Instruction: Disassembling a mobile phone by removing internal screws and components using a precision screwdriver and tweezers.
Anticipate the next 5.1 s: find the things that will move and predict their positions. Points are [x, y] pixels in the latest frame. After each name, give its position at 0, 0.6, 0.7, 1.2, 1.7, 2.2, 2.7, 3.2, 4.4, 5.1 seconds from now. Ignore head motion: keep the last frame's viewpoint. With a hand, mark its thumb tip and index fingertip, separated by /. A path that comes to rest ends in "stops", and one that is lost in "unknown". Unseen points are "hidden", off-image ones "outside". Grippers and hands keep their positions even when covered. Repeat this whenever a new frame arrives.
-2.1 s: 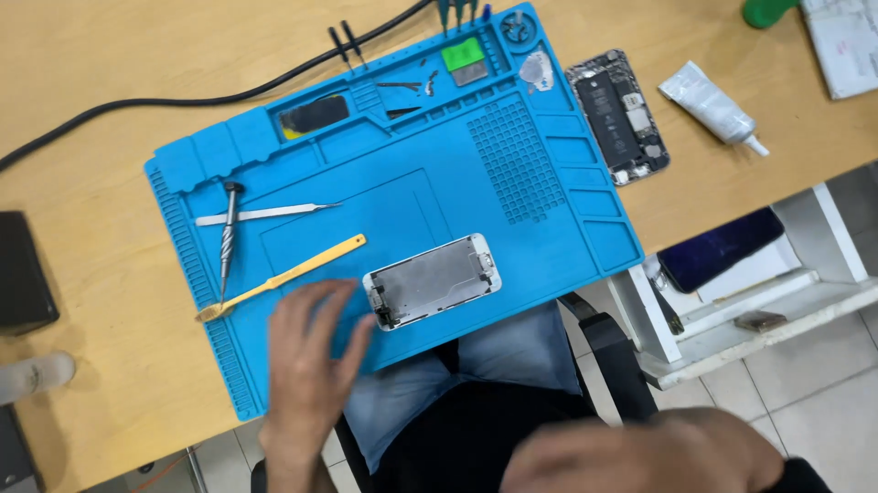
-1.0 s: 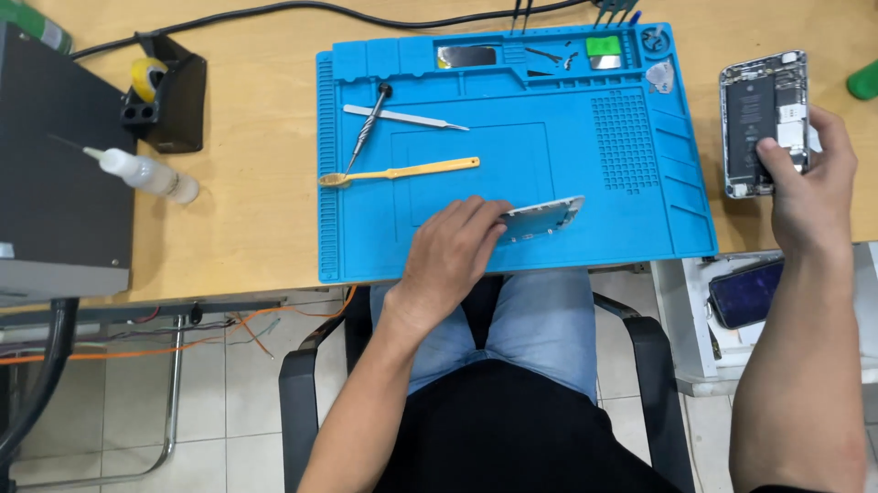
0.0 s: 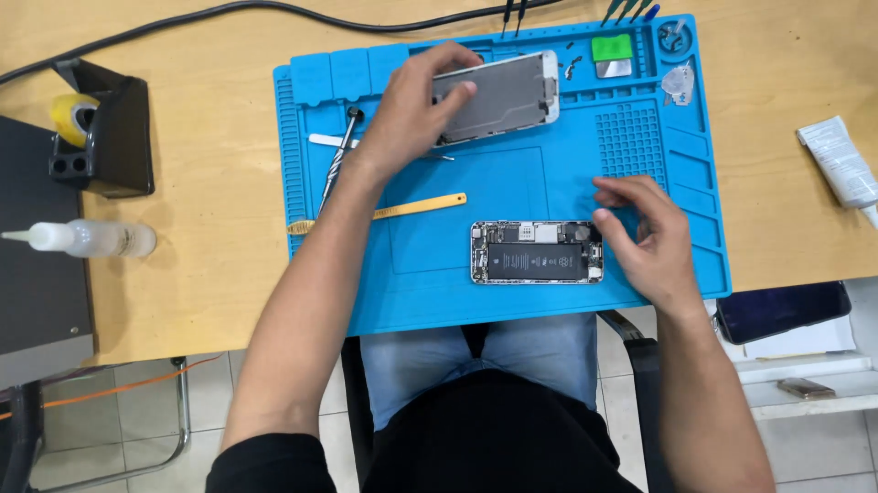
white phone screen assembly: [491, 99] [558, 188] [564, 189] [577, 215] [572, 301] [550, 335] [522, 358] [521, 356] [528, 352] [521, 347]
left hand: [473, 85]/[480, 68] [538, 173]/[561, 150] [541, 180]/[562, 156] [539, 219]/[548, 201] [566, 356]/[564, 366] [544, 383]/[540, 404] [514, 413]/[515, 427] [514, 404]/[513, 417] [527, 410]/[519, 404] [519, 402]/[515, 398]
right hand: [592, 211]/[590, 183] [616, 201]/[617, 190] [616, 200]/[618, 192] [621, 224]/[624, 205] [592, 326]/[584, 323] [567, 357]/[562, 354] [536, 370]/[530, 376] [534, 368]/[527, 370] [542, 376]/[532, 369] [536, 370]/[527, 364]

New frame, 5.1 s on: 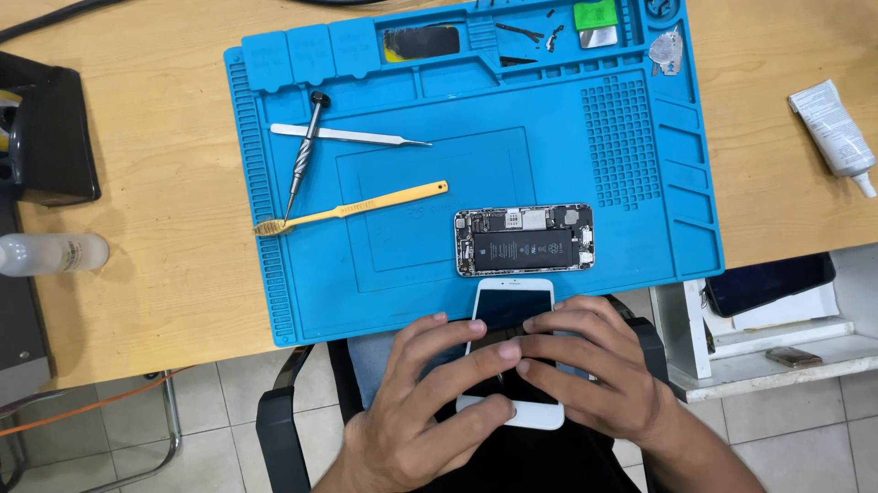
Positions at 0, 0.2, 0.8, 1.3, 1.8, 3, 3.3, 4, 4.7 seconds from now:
white phone screen assembly: [512, 349] [519, 387] [370, 322] [348, 283] [354, 277] stops
open phone body with battery: [524, 240] [524, 240] [518, 239] [508, 242] stops
left hand: [513, 410]/[508, 406] [497, 423]/[488, 381] [419, 363]/[372, 266] [398, 315]/[344, 236] [404, 311]/[352, 233] [409, 313]/[361, 232] stops
right hand: [529, 372]/[520, 366] [544, 395]/[524, 383] [530, 285]/[537, 204] [528, 279]/[534, 210] [524, 274]/[532, 220] [533, 229]/[533, 217] [533, 231]/[535, 217] [504, 288]/[510, 231] [498, 285]/[500, 230]

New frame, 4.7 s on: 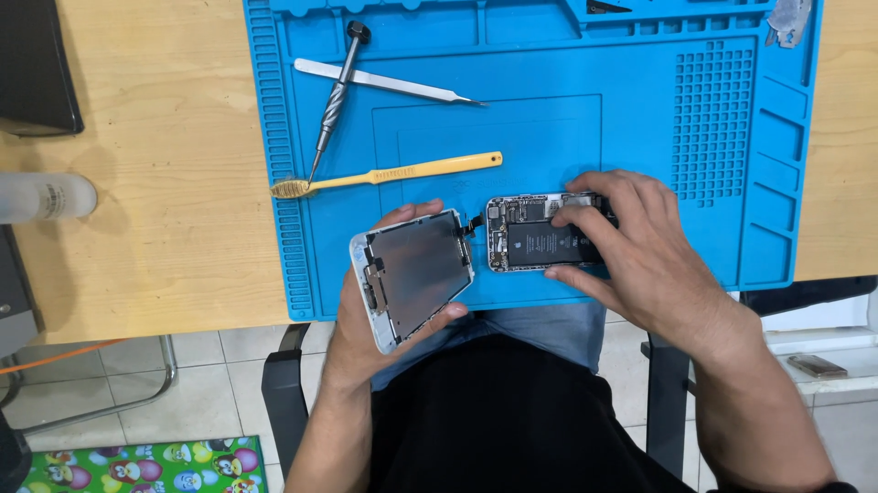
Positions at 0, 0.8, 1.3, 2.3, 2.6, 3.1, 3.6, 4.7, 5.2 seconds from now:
white phone screen assembly: [413, 278] [408, 278] [369, 249] [671, 82] stops
silver precision screwdriver: [335, 100] [335, 100] [335, 100] [335, 100] [335, 100] [335, 100] [546, 136] [688, 190] [675, 206]
left hand: [463, 313]/[413, 213] [460, 313]/[412, 214] [399, 308]/[390, 194] [661, 128]/[699, 26] [671, 115]/[694, 19] [490, 117]/[454, 30] [511, 192]/[507, 151] [549, 277]/[544, 182] [547, 276]/[545, 181]
right hand: [548, 279]/[560, 219] [526, 318]/[526, 255] [524, 306]/[525, 258] [613, 357]/[613, 342] [589, 370]/[582, 356] [635, 367]/[630, 347] [686, 247]/[735, 153] [665, 192]/[782, 191] [641, 203]/[741, 220]

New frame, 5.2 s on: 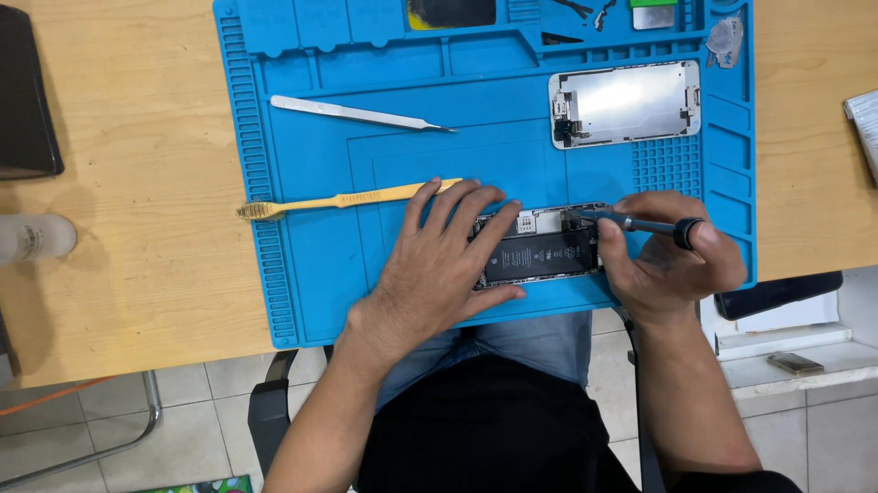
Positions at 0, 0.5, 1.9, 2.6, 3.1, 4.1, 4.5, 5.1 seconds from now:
silver precision screwdriver: [635, 223] [630, 203] [610, 205] [611, 204] [625, 194] [634, 181] [638, 182] [847, 166]
right hand: [606, 221]/[692, 234] [602, 206]/[686, 195] [593, 216]/[646, 197] [588, 216]/[653, 185] [608, 204]/[677, 177] [622, 197]/[697, 155] [610, 200]/[701, 148] [831, 161]/outside

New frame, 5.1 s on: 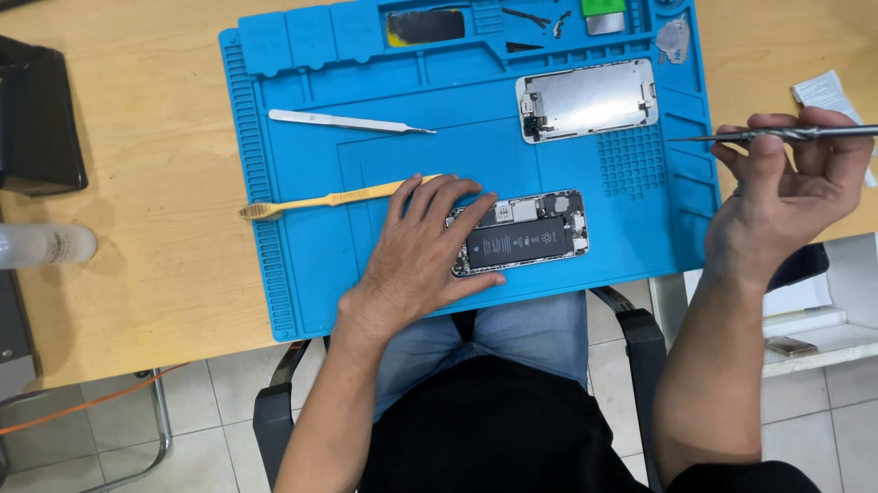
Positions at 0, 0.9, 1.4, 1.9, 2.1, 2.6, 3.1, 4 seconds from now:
open phone body with battery: [519, 233] [488, 230] [488, 230] [518, 233] stops
silver precision screwdriver: [782, 134] [767, 133] [821, 136] [719, 157] [619, 167] [565, 181] [544, 190] [548, 174]
left hand: [508, 280]/[492, 197] [643, 208]/[657, 136] [637, 215]/[637, 154] [484, 269]/[468, 209] [489, 274]/[472, 205] stops
right hand: [763, 129]/[806, 115] [738, 127]/[764, 124] [807, 126]/outside [691, 151]/[825, 151] [588, 166]/[692, 145] [534, 190]/[603, 165] [520, 204]/[569, 183] [534, 191]/[570, 151]

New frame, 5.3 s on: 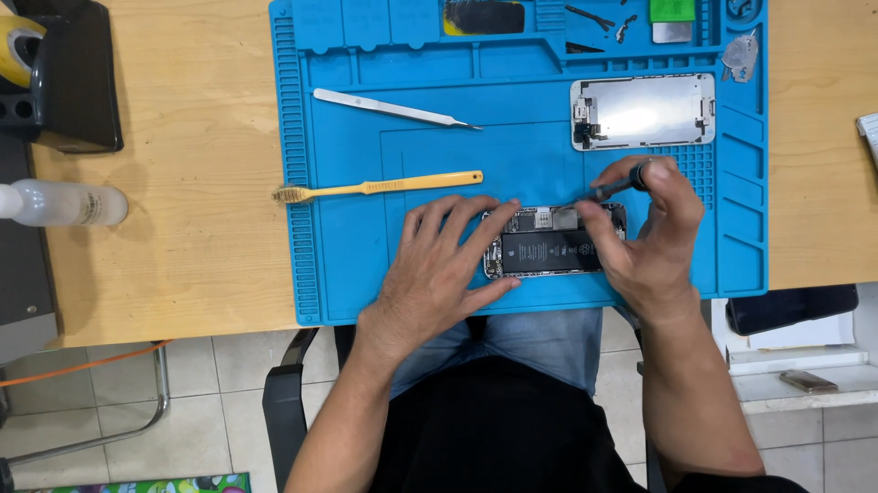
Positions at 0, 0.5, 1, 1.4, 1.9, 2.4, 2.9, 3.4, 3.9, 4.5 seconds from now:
open phone body with battery: [554, 240] [556, 241] [559, 243] [585, 244] [614, 240] [614, 240] [614, 240] [520, 235] [517, 231] [552, 234]
silver precision screwdriver: [615, 186] [617, 181] [615, 173] [840, 163] [824, 163] [824, 173] [847, 205] [567, 201] [599, 192] [612, 192]
left hand: [522, 280]/[515, 203] [522, 280]/[516, 204] [522, 279]/[518, 204] [532, 276]/[526, 207] [661, 220]/[696, 167] [677, 204]/[704, 157] [589, 232]/[606, 185] [503, 291]/[480, 205] [494, 244]/[487, 218] [489, 213]/[493, 219]
right hand: [589, 200]/[648, 171] [595, 194]/[662, 154] [595, 194]/[661, 146] [792, 163]/outside [795, 162]/outside [801, 174]/outside [826, 202]/outside [544, 210]/[621, 190] [578, 197]/[676, 177] [589, 199]/[699, 172]

